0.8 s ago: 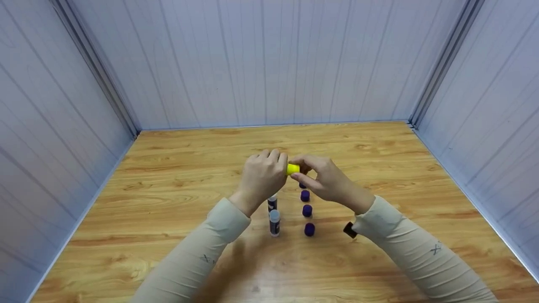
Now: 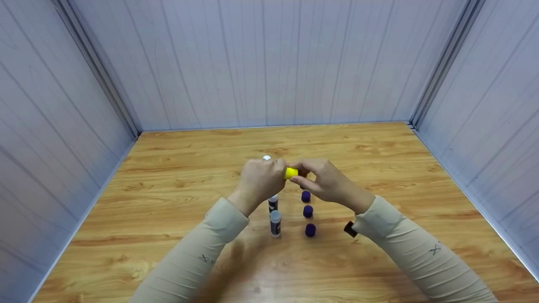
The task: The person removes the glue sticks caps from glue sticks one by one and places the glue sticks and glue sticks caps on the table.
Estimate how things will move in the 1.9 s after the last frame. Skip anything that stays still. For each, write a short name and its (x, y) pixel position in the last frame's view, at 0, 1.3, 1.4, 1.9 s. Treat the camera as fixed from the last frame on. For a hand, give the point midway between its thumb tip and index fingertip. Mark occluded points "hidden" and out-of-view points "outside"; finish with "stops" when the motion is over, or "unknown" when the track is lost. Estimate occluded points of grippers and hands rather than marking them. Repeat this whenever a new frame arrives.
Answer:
yellow glue stick cap: (291, 173) (312, 166) (311, 165) hidden
left hand: (278, 169) (245, 166) (246, 166) unknown
right hand: (285, 174) (305, 168) (305, 167) unknown

